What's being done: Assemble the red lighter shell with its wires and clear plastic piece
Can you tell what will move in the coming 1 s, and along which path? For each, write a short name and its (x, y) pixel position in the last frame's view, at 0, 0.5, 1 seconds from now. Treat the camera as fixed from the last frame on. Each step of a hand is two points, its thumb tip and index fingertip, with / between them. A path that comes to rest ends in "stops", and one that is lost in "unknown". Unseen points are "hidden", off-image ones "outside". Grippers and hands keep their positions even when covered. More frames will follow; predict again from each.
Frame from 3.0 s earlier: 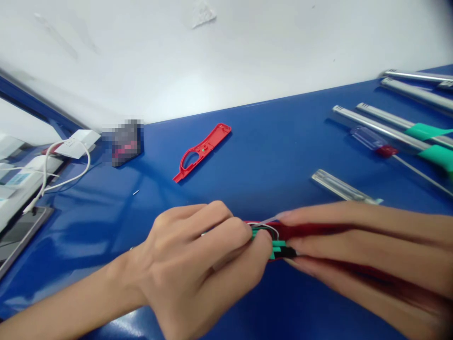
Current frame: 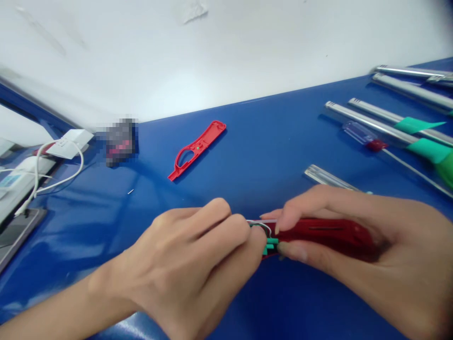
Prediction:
left hand: (248, 244)/(255, 252) (245, 231)/(255, 229) (247, 226)/(249, 234)
right hand: (287, 250)/(283, 226) (283, 254)/(276, 230) (264, 274)/(255, 234)

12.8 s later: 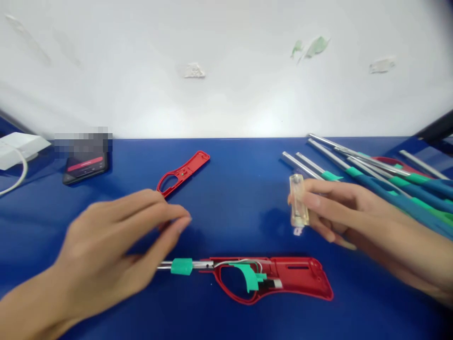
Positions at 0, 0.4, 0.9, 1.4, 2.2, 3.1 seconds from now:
clear plastic fuel tank: (299, 202) (294, 223) (292, 226) (290, 226) (295, 224) (297, 224)
left hand: (177, 214)/(184, 219) (251, 274)/(266, 271) (269, 270)/(291, 272) (272, 276)/(278, 270) (265, 265)/(295, 255) (281, 216)/(288, 222)
right hand: (297, 205)/(294, 216) (291, 230)/(288, 229) (289, 229)/(284, 234) (292, 228)/(290, 242) (304, 202)/(293, 238) (288, 238)/(282, 234)

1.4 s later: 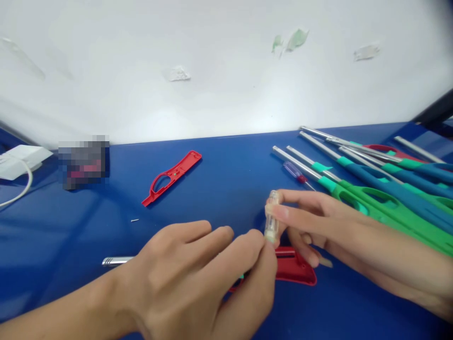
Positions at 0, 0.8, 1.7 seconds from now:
left hand: (254, 265)/(263, 260) (241, 253)/(271, 243) (258, 207)/(260, 212)
right hand: (267, 218)/(271, 232) (279, 193)/(275, 228) (266, 228)/(260, 225)

